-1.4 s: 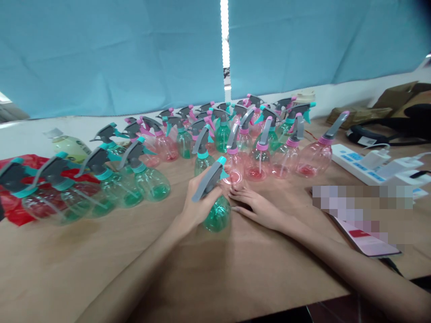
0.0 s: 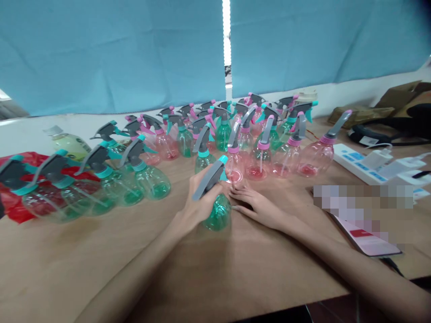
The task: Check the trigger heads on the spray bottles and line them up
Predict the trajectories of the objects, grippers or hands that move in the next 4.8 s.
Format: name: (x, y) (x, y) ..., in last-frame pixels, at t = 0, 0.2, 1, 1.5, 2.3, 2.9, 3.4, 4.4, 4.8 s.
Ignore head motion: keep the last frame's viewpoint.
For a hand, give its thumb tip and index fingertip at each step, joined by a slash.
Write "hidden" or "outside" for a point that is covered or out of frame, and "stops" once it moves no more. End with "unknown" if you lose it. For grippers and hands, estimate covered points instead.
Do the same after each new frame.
green spray bottle with grey trigger head: (216, 198) (216, 199) (216, 198) (215, 198) (216, 198) (216, 199) (215, 199) (214, 200) (185, 200)
right hand: (234, 208)/(226, 195) (234, 208)/(226, 195) (235, 211)/(226, 195) (235, 210)/(226, 195) (235, 210)/(226, 195) (235, 210)/(227, 195) (235, 210)/(226, 195) (234, 210)/(225, 199) (224, 196)/(219, 185)

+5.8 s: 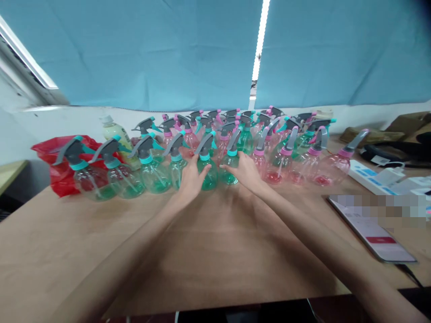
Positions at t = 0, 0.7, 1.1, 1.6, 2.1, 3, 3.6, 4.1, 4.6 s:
green spray bottle with grey trigger head: (231, 161) (232, 174) (246, 203) (253, 209) (253, 198) stops
left hand: (210, 165)/(202, 154) (217, 192)/(208, 175) (265, 193)/(253, 170) (265, 189)/(266, 177) (259, 183)/(267, 174) (259, 182)/(265, 180) (260, 182)/(265, 181) (260, 183)/(266, 177) (261, 183)/(263, 182)
right hand: (223, 164)/(233, 156) (225, 181)/(235, 164) (236, 218)/(243, 193) (244, 234)/(248, 194) (269, 202)/(262, 198) (261, 201)/(254, 190) stops

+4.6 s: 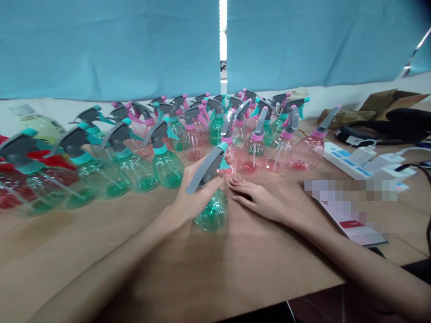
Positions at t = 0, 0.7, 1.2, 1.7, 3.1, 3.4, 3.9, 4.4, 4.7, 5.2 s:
left hand: (220, 179)/(222, 178) (219, 177)/(211, 182) unknown

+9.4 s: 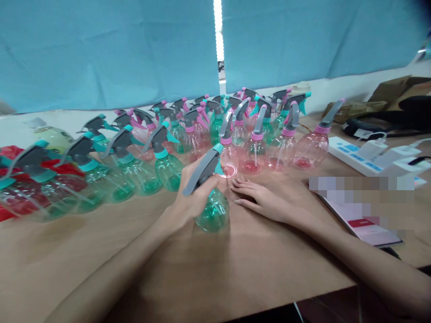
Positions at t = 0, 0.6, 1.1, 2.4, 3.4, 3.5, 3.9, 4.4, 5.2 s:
green spray bottle with grey trigger head: (209, 196) (213, 195) (210, 196) (195, 155) stops
pink spray bottle with grey trigger head: (228, 150) (228, 150) (228, 150) (221, 152) (230, 168) (230, 176) (228, 201) (218, 200) (216, 202)
left hand: (216, 176)/(216, 179) (215, 175)/(220, 172) (225, 174)/(221, 156) (195, 198)/(198, 193) (225, 169)/(216, 156) (236, 171)/(225, 151) (245, 175)/(243, 156) (223, 177)/(229, 169) (223, 181)/(224, 186)
right hand: (236, 203)/(227, 189) (235, 213)/(227, 190) (211, 230)/(218, 179) (206, 164)/(215, 155) (222, 172)/(234, 160) (222, 182)/(235, 168) (213, 218)/(227, 179) (243, 186)/(240, 182) (233, 187)/(230, 183)

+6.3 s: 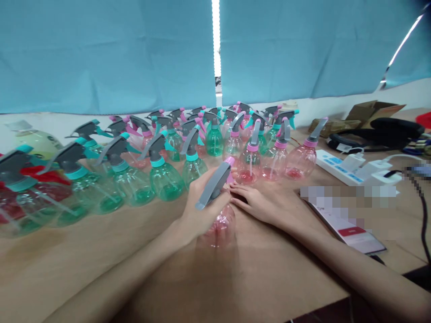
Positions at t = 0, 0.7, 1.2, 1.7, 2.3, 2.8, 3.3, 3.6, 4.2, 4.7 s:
left hand: (225, 192)/(228, 189) (225, 194)/(224, 194) (223, 194)/(221, 196) (224, 193)/(225, 191) (224, 191)/(224, 191) (223, 190)/(223, 192) (225, 190)/(226, 190) (225, 192)/(223, 194) (221, 193)/(223, 196) (222, 194)/(226, 190)

